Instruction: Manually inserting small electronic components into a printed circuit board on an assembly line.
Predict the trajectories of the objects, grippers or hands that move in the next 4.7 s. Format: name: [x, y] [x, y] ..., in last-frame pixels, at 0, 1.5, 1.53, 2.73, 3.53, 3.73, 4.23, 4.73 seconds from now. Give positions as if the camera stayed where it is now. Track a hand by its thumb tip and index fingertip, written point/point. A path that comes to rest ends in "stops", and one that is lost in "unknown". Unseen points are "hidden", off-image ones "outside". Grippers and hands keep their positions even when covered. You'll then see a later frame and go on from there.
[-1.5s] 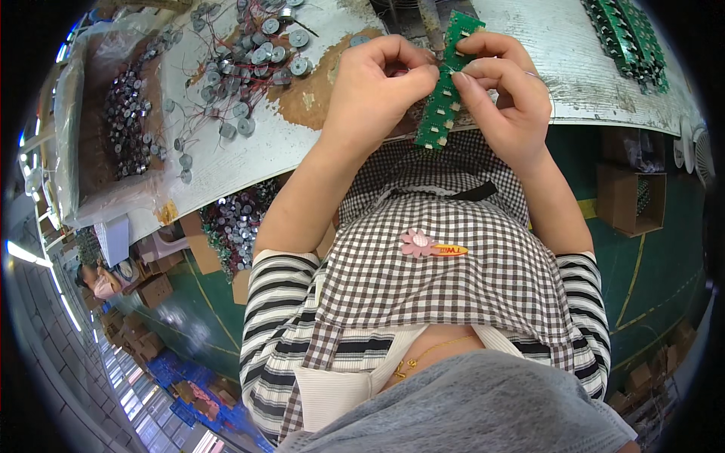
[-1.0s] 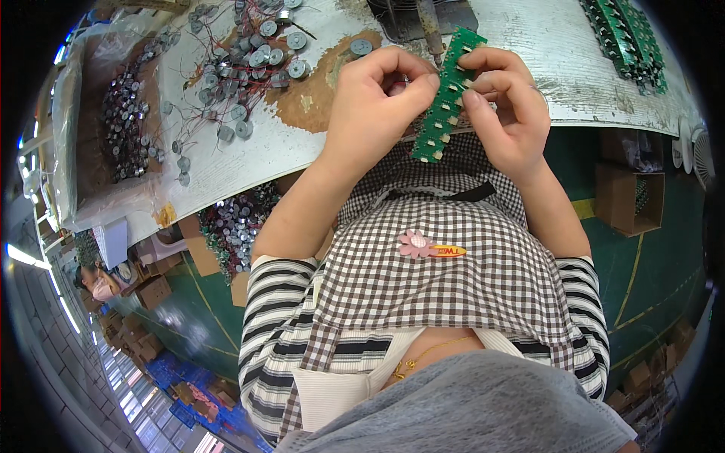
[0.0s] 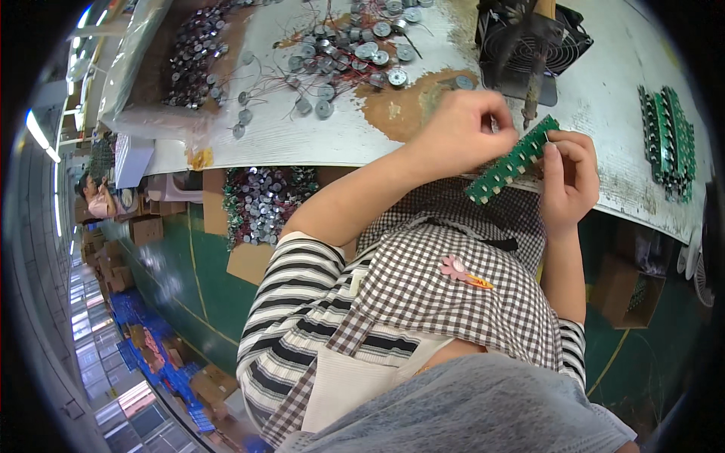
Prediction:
left hand: [509, 130]/[502, 112] [489, 119]/[487, 118] [494, 124]/[491, 123] [501, 113]/[497, 111] [509, 125]/[508, 124] [511, 125]/[508, 127] [515, 122]/[509, 125] [511, 132]/[507, 136]
right hand: [547, 145]/[552, 144] [537, 152]/[542, 149] [535, 153]/[539, 150] [538, 146]/[539, 143] [537, 149]/[540, 147] [536, 150]/[540, 146] [532, 145]/[535, 140] [536, 152]/[541, 148]

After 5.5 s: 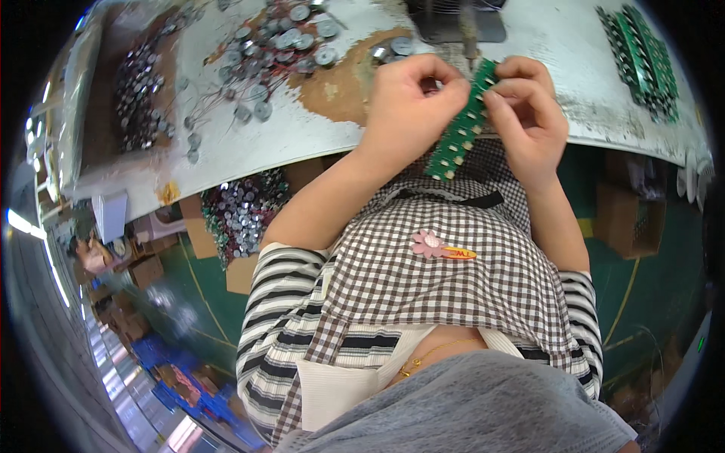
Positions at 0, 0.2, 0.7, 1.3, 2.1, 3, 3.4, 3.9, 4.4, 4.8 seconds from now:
green circuit board strip: [466, 121] [468, 129] [468, 122] [471, 123] [460, 127] [457, 131] [456, 131] [452, 135] [459, 128] [399, 119]
thin solder wire: hidden hidden hidden hidden [483, 93] [485, 97] [483, 94] [480, 90] [502, 87] hidden
left hand: [463, 85]/[460, 85] [452, 76]/[437, 60] [247, 5]/[247, 11] [265, 21]/[273, 10] [468, 89]/[460, 86] [468, 92]/[459, 89] [469, 83]/[462, 79] [466, 85]/[460, 82] [376, 87]/[381, 63] [346, 111]/[350, 95]
right hand: [489, 99]/[494, 93] [507, 94]/[509, 95] [507, 85]/[507, 83] [502, 92]/[505, 89] [489, 101]/[494, 96] [489, 102]/[496, 100] [490, 97]/[496, 93] [484, 99]/[491, 97] [488, 88]/[497, 83] [504, 126]/[505, 108]

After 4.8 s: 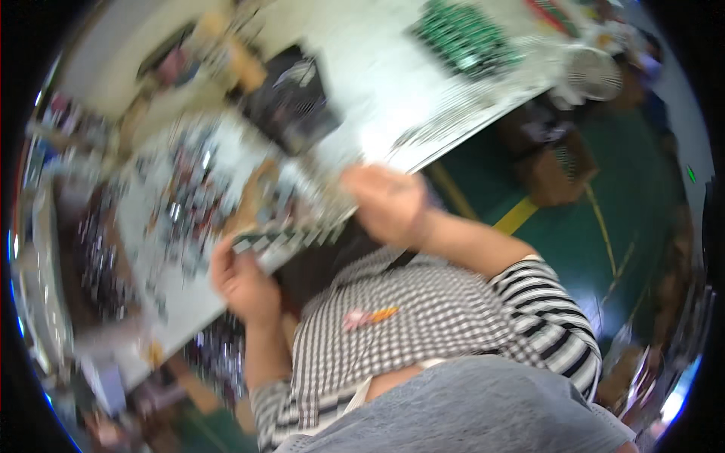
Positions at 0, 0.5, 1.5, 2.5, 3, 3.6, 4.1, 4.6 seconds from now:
green circuit board strip: [288, 237] [256, 259] [238, 245] [258, 250] [243, 250] [257, 243] [226, 328] [214, 391]
left hand: [249, 249]/[246, 236] [215, 245]/[227, 243] [210, 234]/[224, 226] [225, 223]/[237, 216] [217, 237]/[227, 236] [247, 246]/[258, 238] [238, 333]/[243, 324] [190, 370]/[187, 368]
right hand: [361, 194]/[348, 183] [261, 260]/[259, 249] [247, 248]/[258, 243] [247, 239]/[250, 230] [246, 250]/[248, 242] [275, 257]/[274, 251] [275, 276]/[272, 262] [382, 119]/[393, 105]

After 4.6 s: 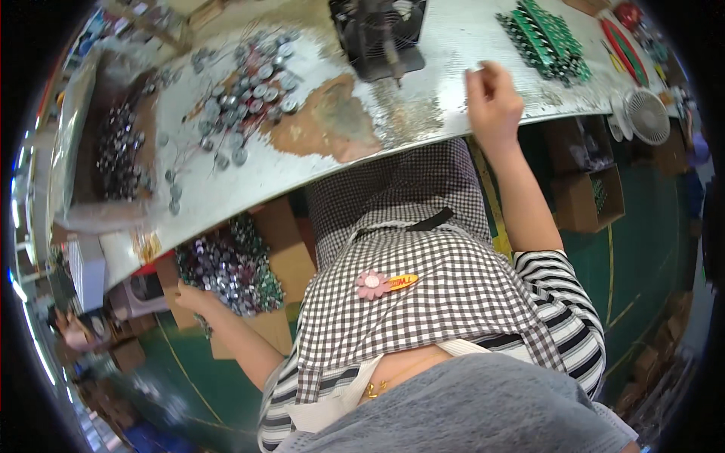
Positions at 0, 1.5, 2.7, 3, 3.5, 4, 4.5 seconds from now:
green circuit board strip: hidden [444, 109] [431, 95] [430, 91] [429, 77] [428, 74] [424, 68]
left hand: [179, 287]/[176, 285] [435, 126]/[439, 134] [236, 106]/[235, 99] [205, 84]/[206, 79] [380, 124]/[382, 125] [387, 115]/[386, 117] [387, 105]/[387, 107]
right hand: [461, 72]/[473, 63] [452, 147]/[455, 136] [432, 109]/[433, 107] [433, 107]/[434, 107] [419, 119]/[426, 114] [424, 117]/[431, 113] [416, 110]/[423, 102]

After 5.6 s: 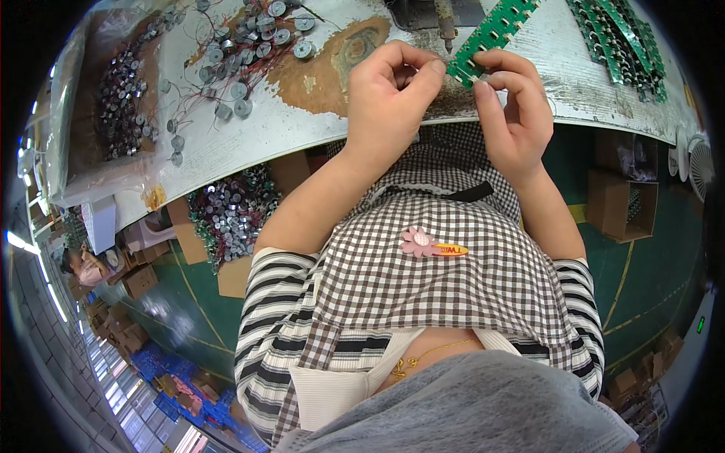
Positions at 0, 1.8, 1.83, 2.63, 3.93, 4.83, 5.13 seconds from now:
green circuit board strip: [493, 35] [501, 53] [498, 51] [484, 49] [482, 40] [478, 44] [475, 44]
thin solder wire: [472, 78] hidden hidden hidden [466, 74] [466, 80] [461, 69]
round metal buzzer with wires: [415, 137] hidden hidden [388, 31] stops
left hand: [440, 70]/[438, 69] [450, 85]/[441, 77] [450, 88]/[441, 76] [258, 22]/[255, 21] [437, 64]/[430, 62] stops
right hand: [476, 85]/[486, 81] [497, 80]/[499, 78] [503, 77]/[504, 75] [488, 70]/[487, 69] [471, 82]/[478, 77] [469, 83]/[478, 81] [467, 76]/[472, 72]

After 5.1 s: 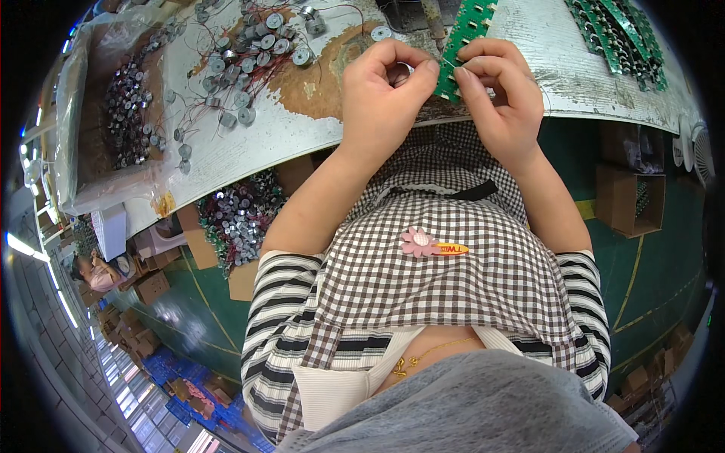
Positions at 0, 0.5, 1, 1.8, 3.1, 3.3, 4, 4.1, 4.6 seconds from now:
green circuit board strip: [467, 41] [466, 39] [468, 59] [460, 53] [464, 49] [463, 55] [460, 55] [462, 61] [455, 67]
thin solder wire: [454, 67] [453, 71] [454, 70] [455, 69] [457, 68] [464, 76] [453, 68] [462, 66] [470, 57]
round metal buzzer with wires: hidden hidden hidden [402, 139] [404, 135] [405, 135] [491, 93] [470, 87] [365, 71]
left hand: [432, 65]/[427, 67] [434, 71]/[426, 70] [255, 30]/[222, 32] [393, 68]/[402, 62] [437, 69]/[432, 68] [436, 71]/[430, 70] [432, 64]/[425, 68] [436, 69]/[428, 69] [337, 9]/outside
right hand: [461, 74]/[466, 69] [460, 76]/[465, 71] [487, 64]/[485, 62] [462, 74]/[466, 68] [464, 73]/[470, 67] [469, 79]/[476, 73] [458, 72]/[465, 66] [467, 70]/[474, 63] [478, 64]/[478, 61]

